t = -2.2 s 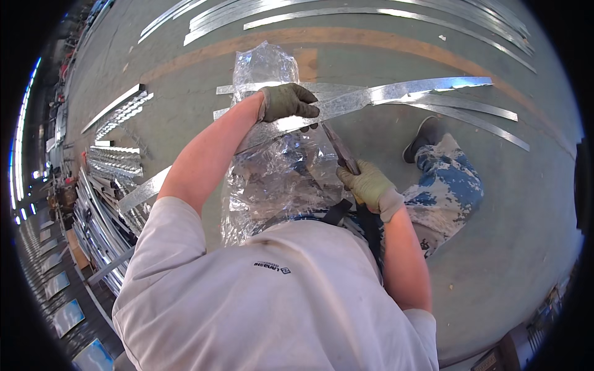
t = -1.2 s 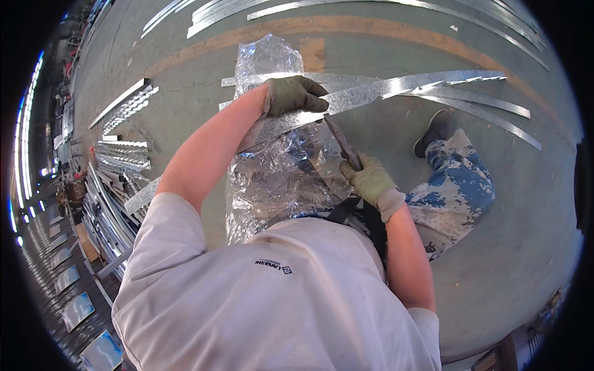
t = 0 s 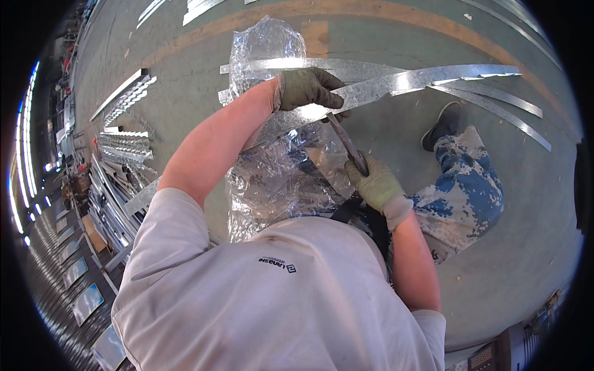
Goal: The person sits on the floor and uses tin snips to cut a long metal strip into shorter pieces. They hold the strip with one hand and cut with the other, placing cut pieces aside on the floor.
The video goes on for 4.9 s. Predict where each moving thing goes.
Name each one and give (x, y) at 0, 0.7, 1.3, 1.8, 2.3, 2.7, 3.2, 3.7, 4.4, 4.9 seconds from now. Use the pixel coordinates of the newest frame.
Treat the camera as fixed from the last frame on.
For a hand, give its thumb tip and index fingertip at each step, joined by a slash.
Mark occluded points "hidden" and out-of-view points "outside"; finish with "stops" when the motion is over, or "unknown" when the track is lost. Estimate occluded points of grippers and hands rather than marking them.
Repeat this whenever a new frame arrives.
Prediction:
tin snips with red and yellow handles: (352, 150) (352, 149) (350, 151) (348, 151) (353, 148) (359, 153) (360, 149) (358, 146) (358, 144) (366, 139)
left hand: (342, 106)/(350, 99) (344, 104)/(352, 96) (341, 105)/(347, 100) (341, 102)/(347, 100) (345, 98)/(352, 94) (340, 114)/(355, 89) (340, 116)/(349, 82) (342, 112)/(357, 89) (341, 113)/(357, 91) (348, 108)/(361, 87)
right hand: (347, 165)/(352, 163) (348, 164)/(354, 163) (344, 165)/(346, 176) (345, 166)/(337, 174) (350, 163)/(332, 163) (352, 160)/(346, 163) (350, 159)/(355, 165) (346, 159)/(344, 153) (345, 161)/(344, 154) (359, 155)/(369, 144)

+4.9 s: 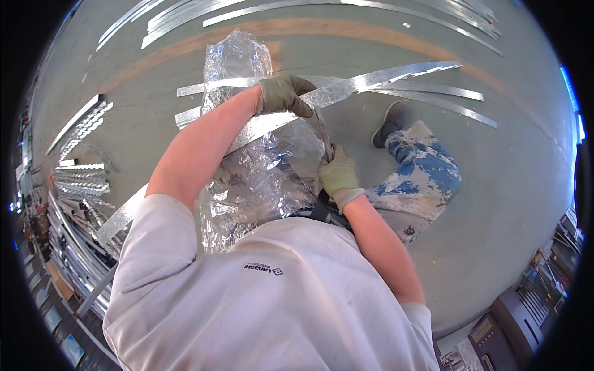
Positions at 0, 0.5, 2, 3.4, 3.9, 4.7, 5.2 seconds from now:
long notched metal strip: (314, 99) (320, 97) (316, 93) (297, 104) stops
tin snips with red and yellow handles: (327, 144) (338, 138) (336, 135) (361, 121) (321, 153) (319, 149) (317, 146)
left hand: (312, 115)/(320, 96) (319, 116)/(325, 97) (317, 113)/(318, 103) (290, 123)/(293, 111) (290, 121)/(299, 114) (287, 123)/(293, 104) (285, 121)/(290, 102)
right hand: (322, 158)/(330, 148) (330, 156)/(342, 150) (327, 159)/(343, 142) (361, 141)/(370, 131) (317, 169)/(321, 172) (314, 161)/(317, 164) (313, 161)/(314, 159)

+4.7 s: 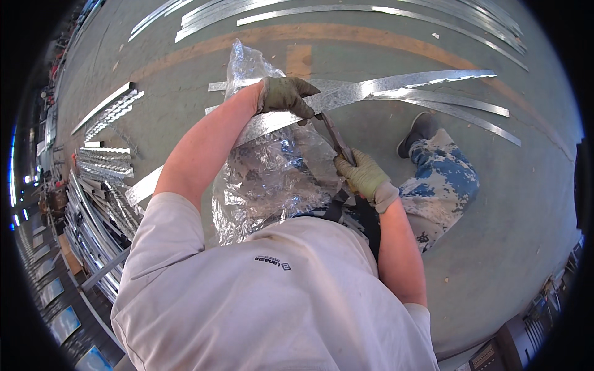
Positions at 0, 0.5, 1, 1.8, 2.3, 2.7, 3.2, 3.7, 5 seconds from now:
long notched metal strip: (317, 102) (318, 102) (332, 100) (331, 103) (333, 98) (332, 98) (331, 99) (328, 98) (340, 96)
tin snips with red and yellow handles: (341, 147) (339, 145) (337, 145) (336, 147) (338, 147) (341, 148) (341, 146) (342, 145) (352, 134)
left hand: (311, 118)/(319, 103) (310, 118)/(316, 101) (328, 104)/(331, 98) (326, 108)/(331, 104) (327, 104)/(334, 97) (324, 114)/(339, 99) (325, 116)/(338, 97) (326, 115)/(340, 98) (335, 114)/(350, 99)
right hand: (335, 158)/(338, 162) (334, 159)/(336, 157) (332, 155)/(339, 157) (334, 158)/(327, 165) (334, 159)/(321, 163) (335, 159)/(334, 166) (330, 158)/(329, 157) (333, 158)/(331, 154) (350, 155)/(364, 149)

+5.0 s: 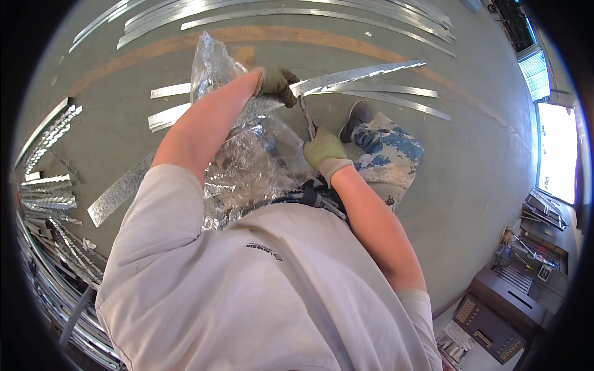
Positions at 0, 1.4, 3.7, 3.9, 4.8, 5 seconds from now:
tin snips with red and yellow handles: (308, 122) (338, 109) (296, 136) (296, 137) (303, 132) (300, 134)
left hand: (292, 106)/(303, 92) (290, 98)/(286, 98) (291, 95)/(291, 97) (291, 97)/(290, 98) (293, 97)/(293, 98) (295, 95)/(294, 95)
right hand: (309, 141)/(319, 135) (334, 126)/(344, 113) (297, 143)/(298, 146) (297, 145)/(297, 150) (305, 141)/(293, 153) (302, 142)/(290, 153)

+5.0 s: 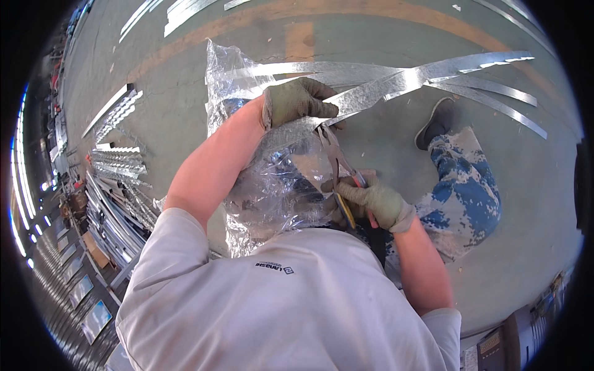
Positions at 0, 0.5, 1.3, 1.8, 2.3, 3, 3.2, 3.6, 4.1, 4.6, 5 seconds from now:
long notched metal strip: (342, 105) (339, 103) (337, 104) (332, 106) (340, 101) (353, 92) (352, 94) (349, 98) (328, 97) (338, 109) (339, 111)
tin snips with red and yellow handles: (342, 169) (348, 163) (347, 154) (348, 156) (360, 150) (370, 141) (363, 143) (363, 143) (400, 120) (397, 140) (355, 169)
left hand: (338, 114)/(342, 108) (332, 116)/(344, 101) (323, 135)/(344, 105) (323, 132)/(348, 108) (328, 122)/(352, 107) (343, 115)/(366, 101) (343, 118)/(365, 103) (334, 120)/(342, 89) (320, 118)/(310, 111) (324, 120)/(325, 113) (325, 124)/(325, 118)
right hand: (338, 184)/(326, 189) (342, 176)/(338, 176) (338, 170)/(340, 170) (338, 181)/(337, 171) (351, 170)/(362, 158) (367, 165)/(383, 160) (360, 169)/(375, 161) (359, 172)/(373, 161) (391, 148)/(406, 136) (385, 161)/(395, 155) (346, 185)/(354, 180)

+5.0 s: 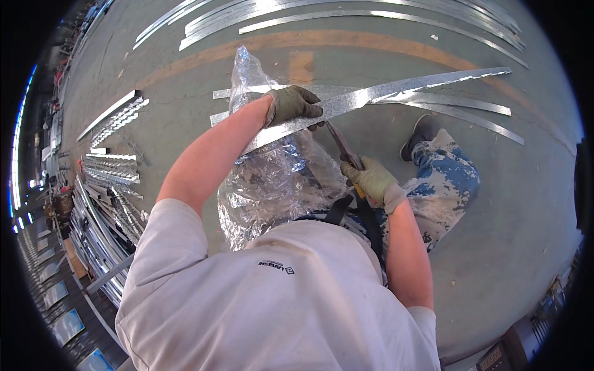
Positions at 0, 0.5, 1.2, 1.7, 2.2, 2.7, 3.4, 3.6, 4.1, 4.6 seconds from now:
long notched metal strip: (334, 106) (336, 108) (344, 108) (345, 109) (344, 111) (346, 103) (348, 100) stops
tin snips with red and yellow handles: (347, 156) (346, 154) (345, 153) (348, 153) (346, 157) (347, 152) (348, 154) (349, 152) (347, 149) (350, 140)
left hand: (323, 114)/(323, 113) (323, 115)/(322, 114) (335, 113)/(336, 112) (335, 116)/(334, 112) (332, 116)/(331, 113) (336, 109)/(335, 107) (333, 108)/(337, 100) (331, 111)/(338, 100) (330, 120)/(341, 102) (332, 116)/(343, 100)
right hand: (340, 166)/(347, 170) (339, 165)/(341, 164) (341, 166)/(344, 169) (345, 166)/(350, 176) (345, 168)/(339, 175) (346, 163)/(333, 173) (343, 166)/(341, 166) (342, 164)/(341, 164) (339, 158)/(338, 162) (344, 158)/(355, 152)

